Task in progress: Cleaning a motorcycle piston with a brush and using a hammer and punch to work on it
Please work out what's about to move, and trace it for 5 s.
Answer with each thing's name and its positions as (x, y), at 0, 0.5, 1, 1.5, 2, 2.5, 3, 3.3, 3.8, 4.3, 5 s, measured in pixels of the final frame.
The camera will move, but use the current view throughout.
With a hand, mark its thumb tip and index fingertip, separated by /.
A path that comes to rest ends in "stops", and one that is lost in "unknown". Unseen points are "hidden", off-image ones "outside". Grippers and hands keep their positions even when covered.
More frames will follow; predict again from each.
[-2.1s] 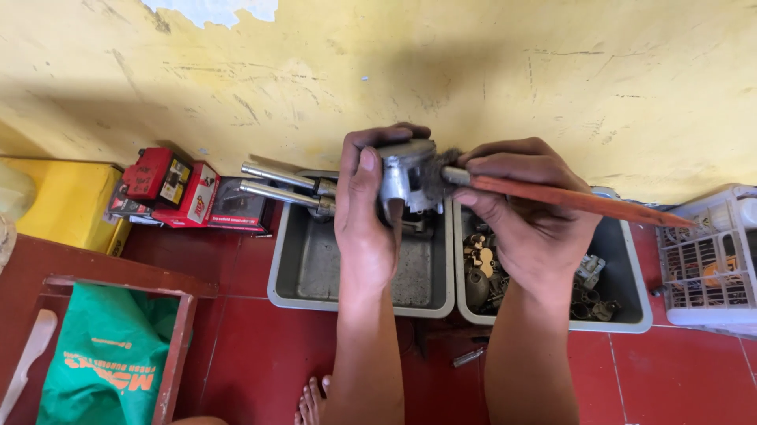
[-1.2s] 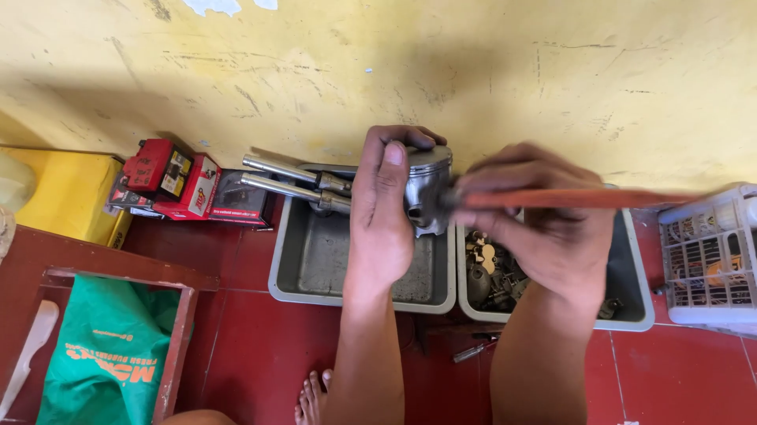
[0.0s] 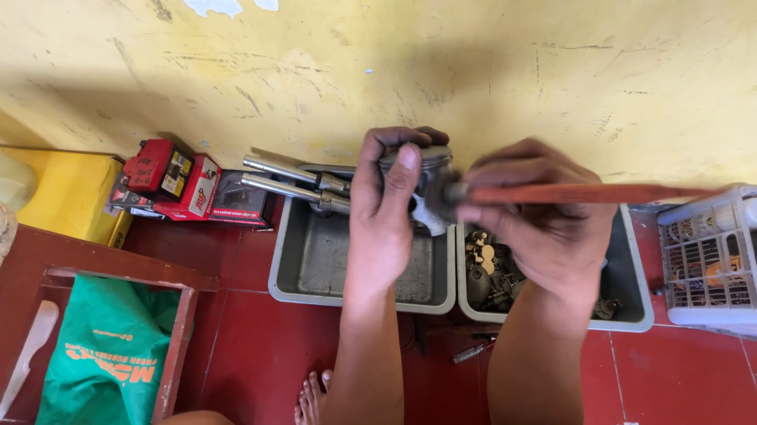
grey metal piston: (423, 187) (434, 172) (407, 172) (428, 173) (412, 164) (401, 172) (403, 181) (394, 180) (413, 186) (417, 184) (401, 183)
orange-handled paintbrush: (562, 194) (586, 172) (523, 194) (570, 169) (557, 170) (546, 196) (558, 199) (553, 183) (543, 138) (543, 148) (513, 207)
left hand: (409, 153)/(425, 139) (414, 154)/(432, 117) (374, 147)/(392, 132) (411, 151)/(421, 117) (444, 175)/(421, 129) (426, 198)/(405, 148) (382, 181)/(403, 149) (368, 180)/(384, 151) (414, 196)/(419, 171) (426, 188)/(421, 166) (357, 155)/(389, 141)
right hand: (468, 218)/(483, 191) (479, 179)/(513, 147) (446, 231)/(454, 198) (477, 176)/(510, 151) (454, 193)/(481, 159) (443, 207)/(465, 176) (443, 215)/(471, 183) (453, 202)/(475, 180) (468, 181)/(476, 166) (475, 202)/(480, 182) (461, 204)/(485, 172)

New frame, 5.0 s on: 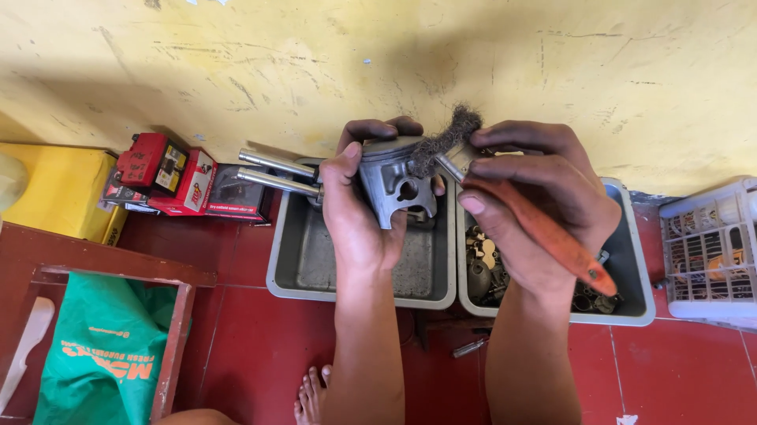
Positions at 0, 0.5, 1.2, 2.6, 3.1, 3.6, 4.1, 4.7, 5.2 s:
grey metal piston: (397, 178) (387, 165) (390, 165) (389, 168) (397, 169) (398, 171) (398, 170) (402, 168) (403, 165)
orange-handled paintbrush: (515, 203) (487, 222) (486, 218) (548, 161) (557, 144) (534, 154) (512, 193) (530, 167) (509, 180)
left hand: (352, 149)/(385, 135) (339, 147)/(363, 126) (340, 145)/(363, 128) (341, 141)/(367, 121) (355, 142)/(377, 119) (358, 141)/(381, 121) (358, 142)/(381, 120) (362, 138)/(378, 118) (361, 137)/(385, 118)
right hand: (460, 200)/(486, 166) (428, 199)/(444, 186) (429, 201)/(452, 186) (487, 187)/(499, 160) (557, 142)/(541, 127) (521, 163)/(505, 138) (479, 212)/(489, 184) (503, 178)/(516, 156) (465, 203)/(487, 169)

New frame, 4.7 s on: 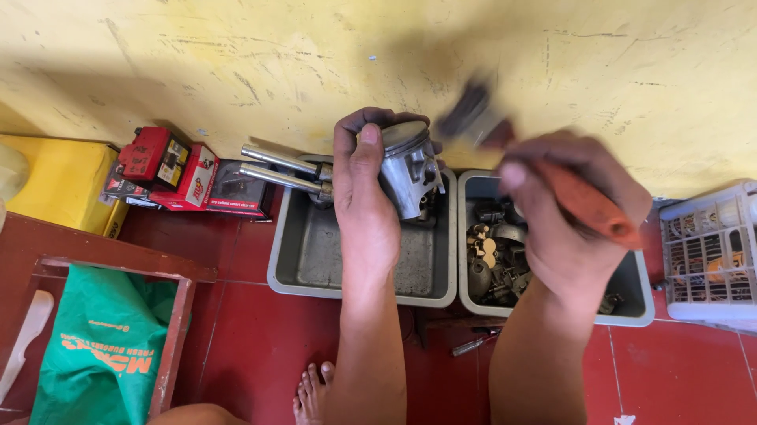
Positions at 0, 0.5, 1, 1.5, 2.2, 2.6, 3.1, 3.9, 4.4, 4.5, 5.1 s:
grey metal piston: (408, 166) (408, 164) (408, 165) (410, 176) (400, 142) (441, 162) (453, 156) (462, 159) (475, 172) stops
orange-handled paintbrush: (538, 168) (517, 180) (516, 184) (579, 190) (494, 152) (527, 181) (516, 229) (611, 225) (577, 206) (577, 196) (559, 234)
left hand: (368, 136)/(385, 115) (367, 135)/(391, 116) (361, 134)/(388, 115) (386, 138)/(383, 108) (354, 126)/(375, 104) (405, 123)/(430, 105) (422, 125)/(447, 114) (490, 180)/(469, 116) (491, 195)/(489, 138) (488, 196)/(488, 137) (480, 191)/(488, 137)
right hand: (510, 178)/(524, 156) (472, 203)/(495, 169) (477, 216)/(498, 176) (576, 184)/(573, 169) (454, 172)/(461, 139) (495, 200)/(511, 154) (491, 253)/(490, 216) (558, 233)/(574, 200) (537, 222)/(542, 202) (535, 204)/(551, 179) (522, 249)/(516, 223)

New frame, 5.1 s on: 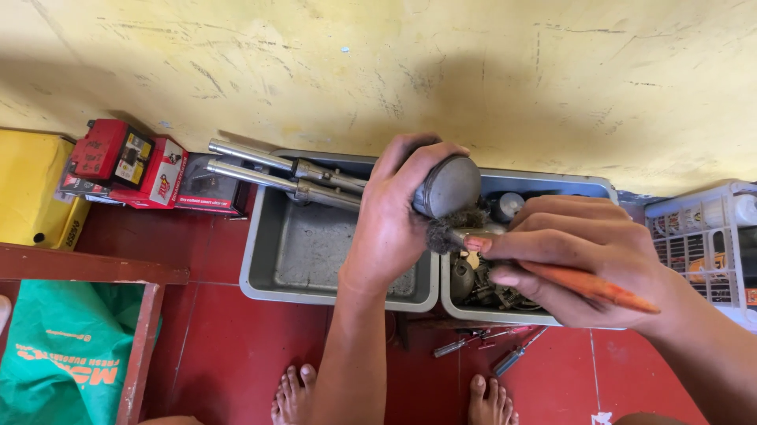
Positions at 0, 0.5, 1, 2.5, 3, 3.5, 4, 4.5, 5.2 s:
grey metal piston: (447, 187) (410, 170) (423, 168) (436, 205) (439, 215) (444, 209) (448, 201) (429, 181) (428, 182)
orange-handled paintbrush: (532, 263) (595, 209) (554, 232) (601, 248) (601, 248) (609, 252) (610, 261) (543, 263) (543, 253)
left hand: (452, 207)/(460, 152) (464, 197)/(434, 144) (409, 164)/(416, 123) (384, 190)/(442, 149) (379, 203)/(446, 157) (396, 197)/(447, 149) (416, 193)/(442, 141) (393, 171)/(422, 125) (397, 168)/(424, 129)
right hand: (494, 277)/(488, 250) (545, 208)/(570, 174) (519, 235)/(535, 222) (563, 246)/(588, 235) (565, 246)/(587, 237) (569, 264)/(581, 243) (567, 266)/(589, 260) (508, 274)/(526, 270) (514, 257)/(525, 255)

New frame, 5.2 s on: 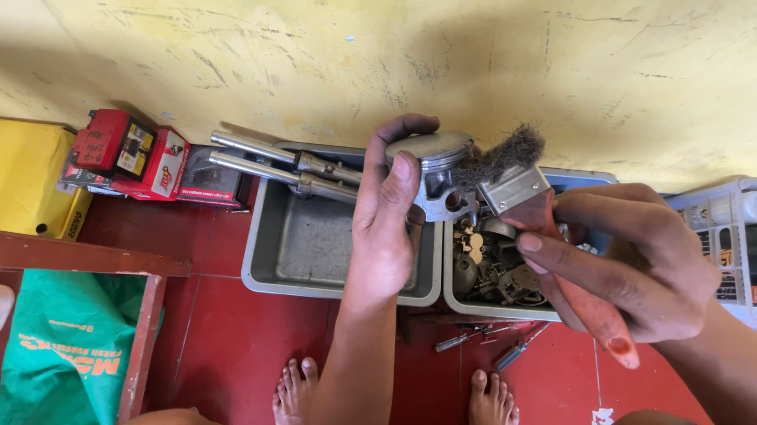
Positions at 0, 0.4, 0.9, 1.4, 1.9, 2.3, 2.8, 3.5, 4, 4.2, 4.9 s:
grey metal piston: (434, 175) (440, 169) (434, 164) (408, 182) (303, 221) (317, 219) (308, 215) (292, 206) stops
orange-handled paintbrush: (550, 248) (562, 254) (561, 262) (575, 240) (435, 235) (423, 234) (422, 233) (433, 233) (494, 205) (553, 177) (604, 141)
left hand: (403, 159)/(431, 121) (407, 156)/(432, 118) (406, 155)/(426, 119) (445, 205)/(395, 100) (320, 234)/(297, 213) (332, 233)/(304, 213) (321, 225)/(294, 216) (294, 227)/(296, 224) (297, 218)/(299, 217) (371, 200)/(364, 198) (517, 220)/(525, 188)
right hand: (520, 252)/(531, 250) (547, 274)/(539, 267) (531, 279)/(537, 260) (569, 256)/(563, 226) (428, 243)/(420, 229) (420, 243)/(410, 227) (419, 239)/(411, 224) (429, 239)/(423, 224) (483, 212)/(478, 197) (539, 180)/(546, 175) (585, 143)/(597, 149)

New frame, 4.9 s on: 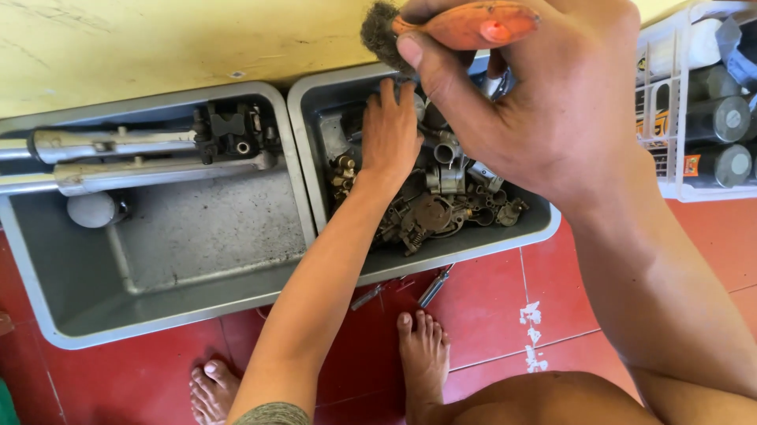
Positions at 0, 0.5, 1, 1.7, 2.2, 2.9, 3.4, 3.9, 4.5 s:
orange-handled paintbrush: (444, 28) (518, 18) (498, 99) (258, 348) outside (247, 377) outside outside outside
dull grey metal piston: hidden (369, 120) (255, 186) (192, 257) (183, 271) (195, 288) (186, 319) (171, 289) (161, 312)
left hand: (410, 133)/(407, 88) (345, 150)/(313, 67) (332, 229)/(190, 93) (250, 302)/(119, 226) (250, 324)/(88, 260) (233, 322)/(93, 264) (233, 345)/(117, 294) (237, 334)/(71, 290) (232, 358)/(66, 319)
right hand: (413, 40)/(432, 53) (467, 40)/(491, 38) (508, 113)/(509, 53) (224, 348)/(183, 309) (241, 414)/outside (218, 354)/(164, 347) outside outside outside

